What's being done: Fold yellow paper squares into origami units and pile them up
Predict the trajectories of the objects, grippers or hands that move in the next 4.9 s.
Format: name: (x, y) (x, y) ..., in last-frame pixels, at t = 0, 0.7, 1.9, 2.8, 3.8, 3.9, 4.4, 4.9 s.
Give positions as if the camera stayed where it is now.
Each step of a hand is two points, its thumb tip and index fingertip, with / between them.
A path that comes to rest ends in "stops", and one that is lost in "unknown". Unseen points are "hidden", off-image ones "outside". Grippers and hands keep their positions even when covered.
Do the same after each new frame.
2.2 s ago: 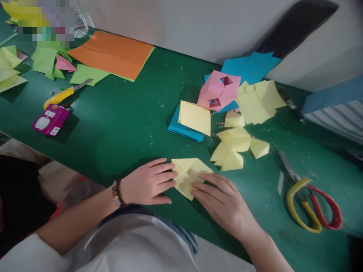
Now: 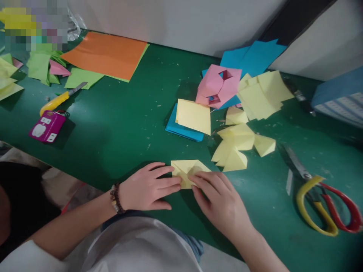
yellow origami paper: (188, 173) (191, 174) (191, 175) (185, 181) (183, 176) stops
left hand: (173, 208)/(181, 187) (173, 207)/(181, 188) (173, 208)/(186, 183) (173, 210)/(176, 187) (171, 213)/(177, 194) (171, 213)/(183, 194) stops
right hand: (198, 186)/(190, 180) (209, 213)/(210, 204) (219, 187)/(216, 182) (202, 198)/(192, 195) (193, 181)/(190, 183) stops

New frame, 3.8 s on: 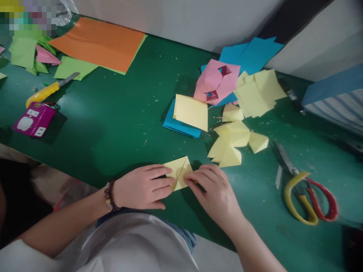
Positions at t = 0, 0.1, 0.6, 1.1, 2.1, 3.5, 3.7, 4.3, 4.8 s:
left hand: (167, 208)/(173, 189) (167, 208)/(179, 190) (166, 207)/(176, 191) (167, 207)/(177, 191) (167, 207)/(176, 191) (167, 206)/(180, 179) (166, 207)/(179, 184) (170, 193)/(176, 174) (171, 167)/(176, 154)
right hand: (189, 177)/(186, 179) (189, 177)/(186, 179) (188, 177)/(187, 178) (188, 176)/(186, 176) (196, 208)/(196, 202) (179, 195)/(176, 200) (188, 190)/(187, 196) (189, 171)/(190, 171) (194, 160)/(193, 151)

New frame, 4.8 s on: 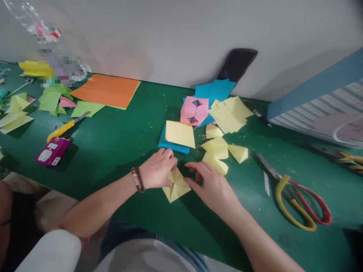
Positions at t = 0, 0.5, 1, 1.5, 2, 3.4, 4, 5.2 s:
yellow origami paper: (176, 185) (177, 176) (184, 161) (188, 164) (193, 165) (189, 171) (184, 168) (186, 166)
left hand: (170, 183)/(172, 170) (179, 191)/(185, 158) (183, 155)/(185, 159) (186, 167)/(184, 160) (184, 162)/(188, 161) (184, 160)/(190, 165) (184, 158)/(188, 163) (184, 165)/(188, 165)
right hand: (188, 174)/(186, 166) (188, 177)/(186, 167) (200, 165)/(205, 152) (201, 164)/(206, 153) (206, 160)/(209, 153) (192, 172)/(188, 168) (194, 170)/(193, 167) (195, 166)/(197, 163)

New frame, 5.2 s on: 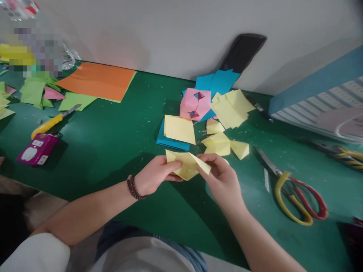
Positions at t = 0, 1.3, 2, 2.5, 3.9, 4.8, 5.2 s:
yellow origami paper: (187, 164) (184, 168) (181, 170) (185, 170) (192, 172) (195, 179) (196, 179)
left hand: (184, 163)/(189, 163) (183, 174)/(189, 147) (183, 162)/(188, 147) (178, 163)/(187, 156) (187, 172)/(191, 163) (181, 177)/(196, 173) (186, 174)/(192, 169)
right hand: (196, 164)/(198, 161) (198, 172)/(185, 170) (201, 172)/(185, 163) (203, 170)/(189, 163) (194, 166)/(193, 164) (194, 169)/(197, 171) (192, 167)/(198, 173)

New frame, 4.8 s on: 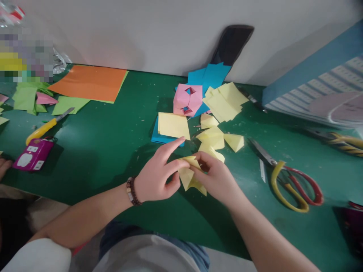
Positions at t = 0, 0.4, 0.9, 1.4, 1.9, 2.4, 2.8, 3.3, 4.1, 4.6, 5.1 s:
yellow origami paper: (190, 174) (190, 175) (189, 174) (186, 173) (185, 175) (182, 174) (185, 165) (181, 164) (189, 178) (189, 177) (185, 178)
left hand: (175, 173)/(190, 168) (180, 170)/(186, 165) (174, 172)/(183, 170) (177, 169)/(171, 161) (178, 169)/(174, 168) (176, 170)/(172, 166) (177, 161)/(171, 160) (176, 163)/(170, 166) (180, 172)/(183, 170) (181, 169)/(185, 168) (185, 172)/(184, 170)
right hand: (189, 164)/(192, 166) (186, 163)/(193, 168) (186, 164)/(194, 170) (186, 163)/(191, 166) (184, 163)/(184, 163) (188, 157)/(182, 158) (193, 160)/(188, 155) (188, 168)/(187, 148) (195, 164)/(190, 161) (193, 163)/(188, 158) (192, 165)/(187, 161)

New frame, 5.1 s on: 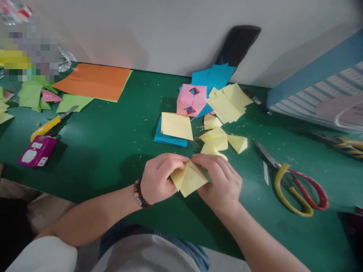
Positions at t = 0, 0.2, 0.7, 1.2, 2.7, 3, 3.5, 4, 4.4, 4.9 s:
yellow origami paper: (189, 178) (188, 179) (175, 172) (172, 169) (172, 169) (178, 173) (187, 175) (187, 180) (190, 179) (188, 174)
left hand: (189, 172)/(188, 170) (193, 175)/(189, 166) (189, 171)/(179, 161) (184, 168)/(174, 158) (180, 163)/(174, 158) (185, 166)/(184, 165) (182, 167)/(190, 171) (181, 169)/(192, 170) (184, 168)/(193, 170) (184, 165)/(188, 165)
right hand: (195, 166)/(191, 161) (194, 167)/(189, 163) (187, 189)/(184, 162) (176, 187)/(183, 160) (184, 179)/(182, 160) (190, 179)/(188, 158) (190, 162)/(190, 162) (192, 166)/(188, 167) (199, 168)/(188, 170) (193, 162)/(192, 164)

